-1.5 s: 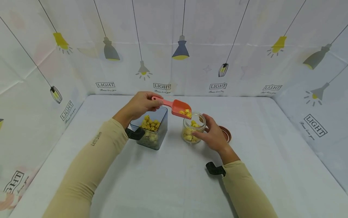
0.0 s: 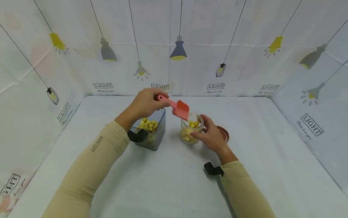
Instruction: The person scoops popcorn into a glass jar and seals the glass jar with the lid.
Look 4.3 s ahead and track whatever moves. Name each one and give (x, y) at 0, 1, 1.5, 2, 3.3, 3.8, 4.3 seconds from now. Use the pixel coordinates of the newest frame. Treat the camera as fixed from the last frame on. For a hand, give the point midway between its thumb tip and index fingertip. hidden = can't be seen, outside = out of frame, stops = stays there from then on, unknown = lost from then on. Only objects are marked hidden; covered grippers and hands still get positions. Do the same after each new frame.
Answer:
red plastic scoop: (176, 107) (146, 106) (140, 110) (139, 113) stops
left hand: (173, 102) (138, 103) (134, 106) (136, 111) (134, 108) (136, 104) (170, 118)

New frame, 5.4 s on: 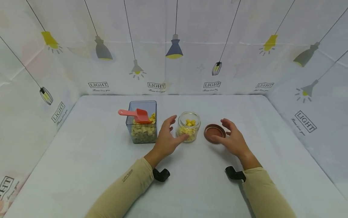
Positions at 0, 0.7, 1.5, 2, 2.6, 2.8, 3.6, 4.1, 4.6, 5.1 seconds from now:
round brown jar lid: (214, 133) (214, 134) (210, 126) (211, 119) (208, 117) (205, 115) (193, 116) (188, 117) stops
right hand: (220, 127) (220, 130) (215, 123) (216, 117) (211, 114) (207, 112) (195, 113) (190, 113) (187, 115) (186, 115)

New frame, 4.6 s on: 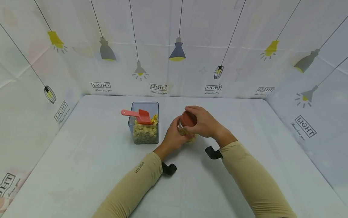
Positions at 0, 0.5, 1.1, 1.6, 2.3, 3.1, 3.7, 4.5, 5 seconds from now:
right hand: (189, 117) (188, 116) (198, 118) (199, 123) (196, 125) stops

